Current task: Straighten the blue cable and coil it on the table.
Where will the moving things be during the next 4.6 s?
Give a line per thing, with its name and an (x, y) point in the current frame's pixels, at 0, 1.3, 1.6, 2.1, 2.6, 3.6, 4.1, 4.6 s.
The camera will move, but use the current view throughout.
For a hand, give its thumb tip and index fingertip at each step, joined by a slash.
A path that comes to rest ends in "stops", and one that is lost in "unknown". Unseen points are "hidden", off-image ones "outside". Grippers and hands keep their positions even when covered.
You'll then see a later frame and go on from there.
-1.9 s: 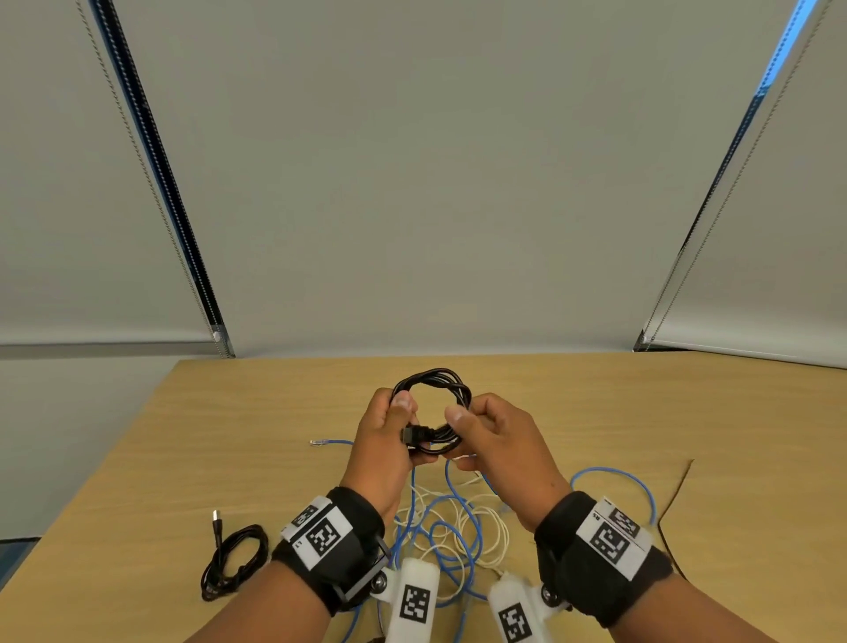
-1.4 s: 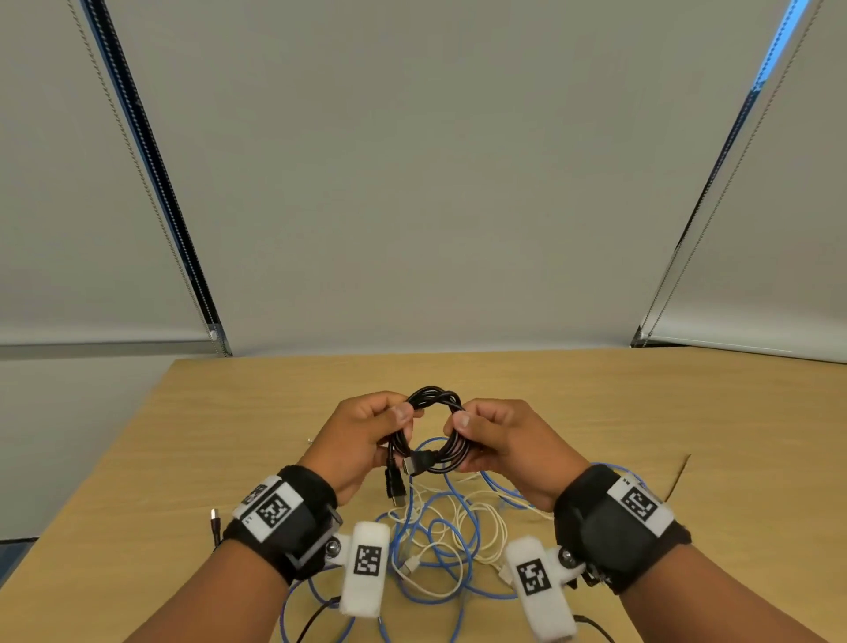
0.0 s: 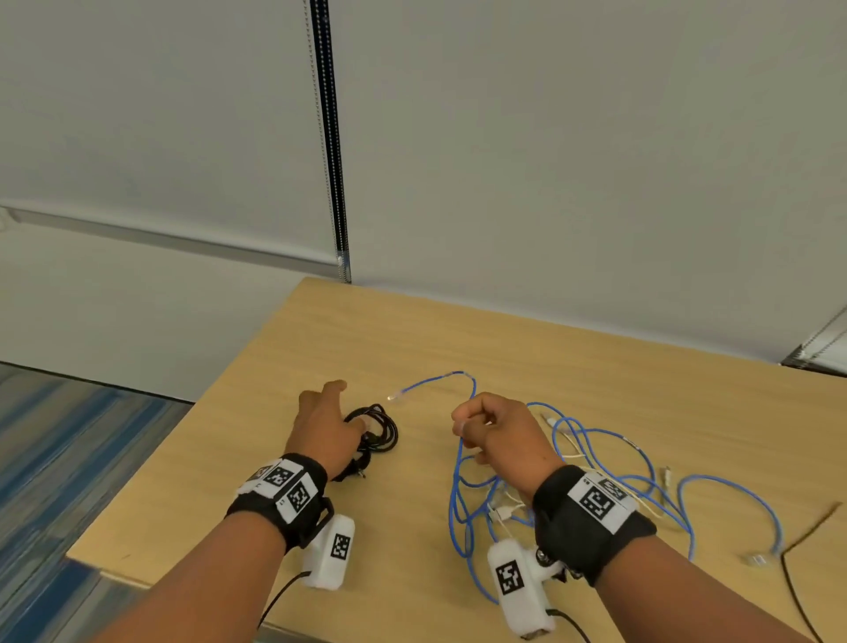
blue network cable: (470, 471) (612, 434) (625, 417) (598, 378) (620, 365) (621, 310) (732, 301) (607, 380)
left hand: (363, 415)/(345, 384) (612, 392)/(636, 363) (562, 291)/(567, 294) (482, 291)/(511, 246) (599, 252)/(591, 269) (583, 302)/(595, 311) (489, 328)/(504, 327) (581, 340)/(593, 337)
right hand: (464, 427)/(455, 426) (609, 386)/(604, 401) (611, 380)/(605, 390) (631, 355)/(624, 358) (613, 360)/(609, 348) (604, 326)/(641, 243) (781, 296)/(764, 304) (593, 362)/(581, 336)

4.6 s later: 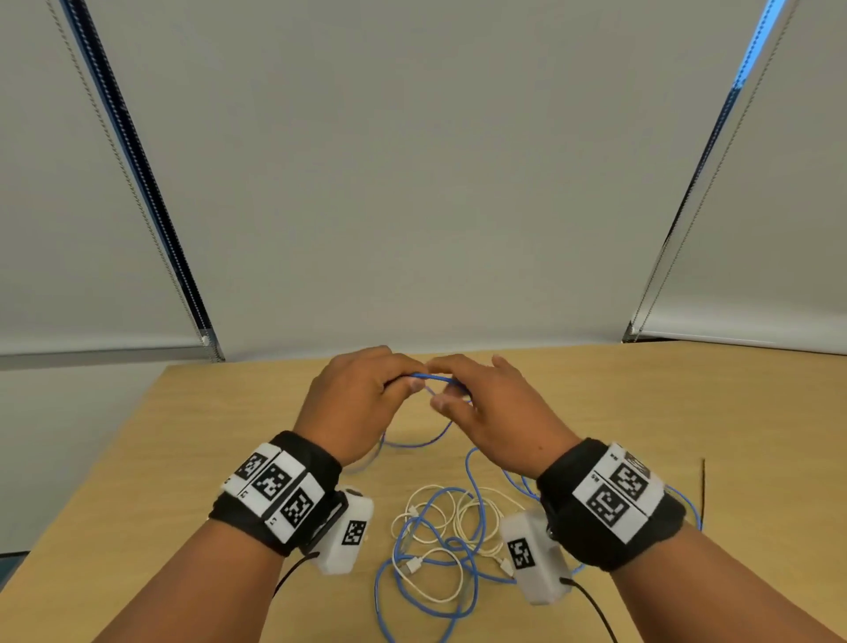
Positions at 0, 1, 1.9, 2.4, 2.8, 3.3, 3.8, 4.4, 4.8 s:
blue network cable: (443, 411) (412, 474) (431, 443) (398, 429) (410, 404) (421, 424) (364, 406) (447, 418) (354, 348)
left hand: (419, 378)/(430, 372) (290, 339)/(311, 343) (404, 393)/(409, 427) (312, 292)/(327, 320) (389, 398)/(409, 421) (409, 387)/(408, 427) (295, 316)/(313, 327) (426, 393)/(430, 435) (285, 305)/(316, 335)
right hand: (433, 395)/(421, 373) (417, 483)/(416, 483) (434, 389)/(432, 396) (409, 465)/(407, 470) (427, 394)/(417, 410) (449, 377)/(441, 388) (423, 462)/(406, 443) (451, 380)/(441, 387) (434, 431)/(434, 436)

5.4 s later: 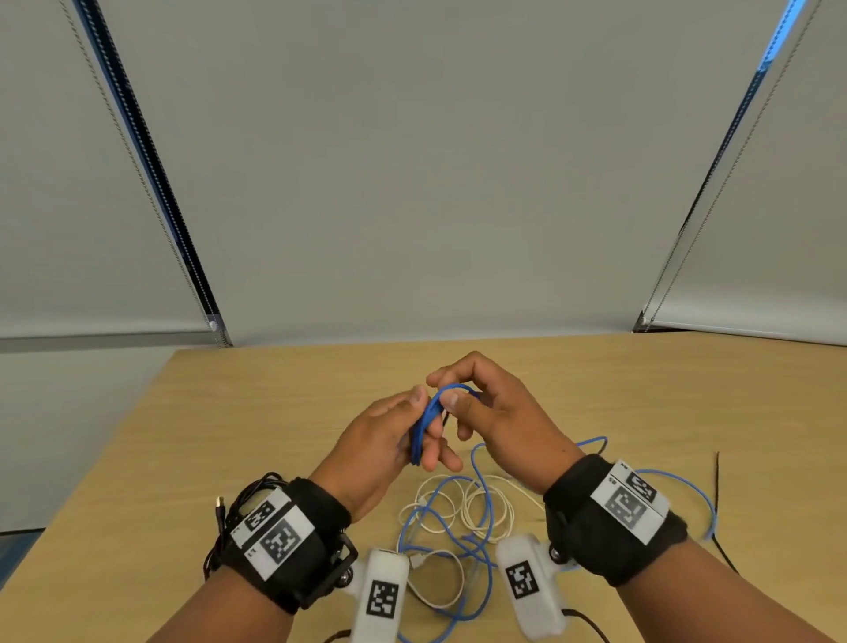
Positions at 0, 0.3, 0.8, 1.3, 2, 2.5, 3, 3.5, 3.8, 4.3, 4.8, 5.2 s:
blue network cable: (430, 422) (443, 420) (314, 317) (444, 420) (383, 330) (403, 360) (431, 446) (436, 474) (433, 426) (425, 419) (409, 432) (403, 450)
left hand: (419, 386)/(438, 431) (425, 378)/(423, 416) (276, 271)/(296, 287) (440, 395)/(449, 432) (330, 291)/(364, 328) (432, 371)/(419, 388) (435, 408)/(441, 431) (439, 422)/(440, 454) (416, 386)/(435, 403) (403, 389)/(426, 400) (403, 399)/(405, 414) (391, 408)/(399, 429)
right hand: (446, 394)/(443, 393) (456, 379)/(451, 386) (442, 429)/(437, 433) (464, 376)/(451, 376) (466, 378)/(450, 386) (446, 403)/(436, 411) (446, 402)/(434, 413) (443, 400)/(450, 414) (455, 410)/(452, 420) (424, 431)/(419, 429) (442, 420)/(440, 438) (447, 426)/(454, 450)

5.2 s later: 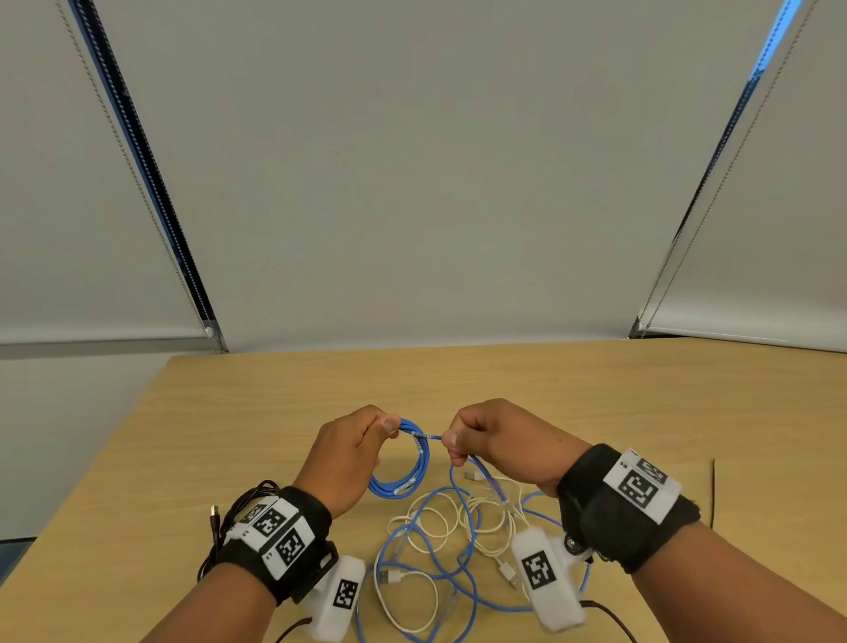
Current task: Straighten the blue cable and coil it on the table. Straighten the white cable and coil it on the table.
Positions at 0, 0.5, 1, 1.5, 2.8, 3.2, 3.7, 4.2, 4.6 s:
blue network cable: (400, 459) (407, 462) (422, 446) (418, 443) (245, 516) (249, 510) stops
white USB cable: (417, 562) (417, 562) (417, 562) (417, 562) (365, 605) (331, 531) (415, 423) (418, 443) (419, 447)
left hand: (388, 415)/(396, 436) (385, 418)/(399, 446) (395, 405)/(409, 431) (389, 407)/(404, 421) (219, 497)/(214, 487) (360, 490)/(382, 463) (409, 435)/(413, 427) (416, 410)/(418, 418) (414, 404)/(418, 417)
right hand: (444, 434)/(451, 458) (448, 422)/(442, 421) (447, 419)/(444, 422) (425, 431)/(444, 450) (369, 582)/(402, 582) (389, 492)/(386, 509) (475, 375)/(462, 392) (480, 399)/(472, 378) (459, 409)/(456, 415)

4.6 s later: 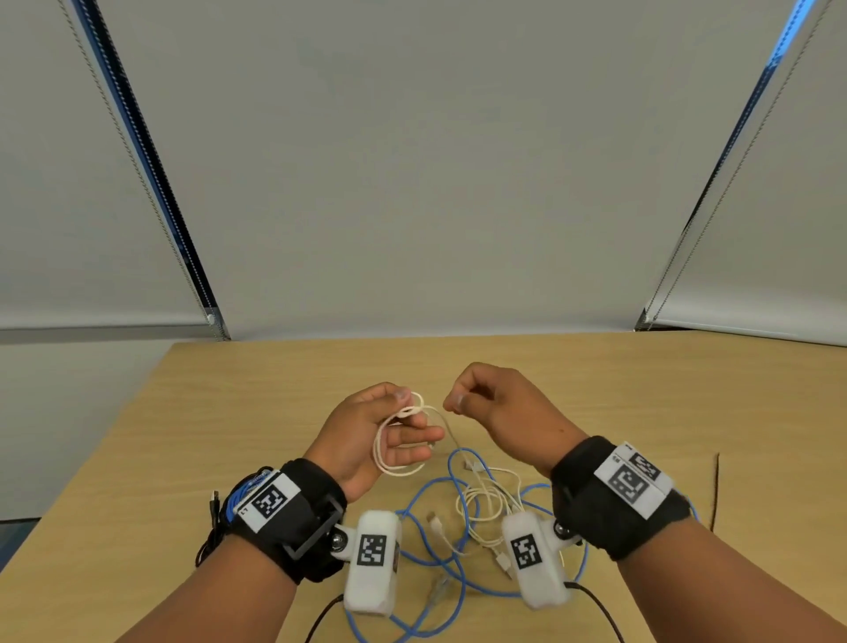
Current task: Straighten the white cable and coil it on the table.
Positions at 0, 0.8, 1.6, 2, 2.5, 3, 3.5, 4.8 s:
white USB cable: (404, 436) (421, 457) (425, 460) (433, 451) (445, 399) (448, 374) (445, 387) (441, 424)
left hand: (410, 393)/(414, 406) (427, 413)/(414, 436) (430, 424)/(403, 436) (406, 404)/(388, 412) (382, 398)/(379, 416) (378, 380)/(359, 400) (416, 415)/(417, 426) (434, 385)/(446, 424)
right hand: (456, 399)/(452, 405) (439, 417)/(440, 411) (441, 441)/(447, 435) (471, 427)/(470, 420) (507, 406)/(521, 419) (531, 377)/(553, 402) (492, 372)/(480, 386) (458, 391)/(455, 408)

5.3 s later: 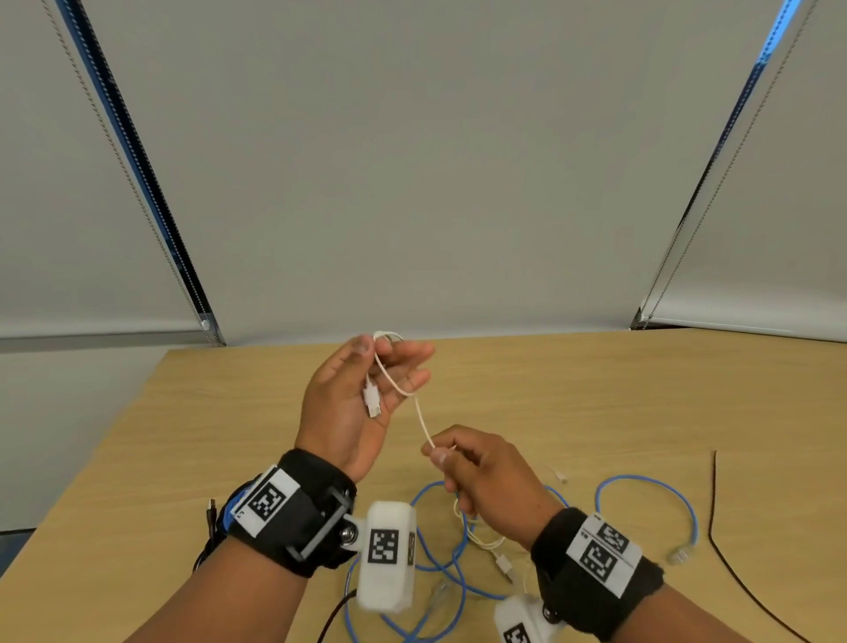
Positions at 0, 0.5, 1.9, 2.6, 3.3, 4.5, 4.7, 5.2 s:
white USB cable: (397, 378) (447, 422) (436, 456) (425, 444) (411, 441) (404, 436) (411, 441) (411, 436)
left hand: (373, 339)/(392, 354) (435, 399)/(452, 433) (422, 427)/(438, 437) (417, 407)/(429, 420) (397, 416)/(409, 438) (387, 416)/(400, 429) (398, 416)/(408, 426) (387, 414)/(405, 422)
right hand: (436, 451)/(424, 458) (467, 380)/(465, 391) (444, 411)/(446, 426) (454, 457)/(458, 465) (415, 449)/(408, 439) (439, 441)/(439, 454) (439, 448)/(439, 456) (442, 428)/(443, 420)

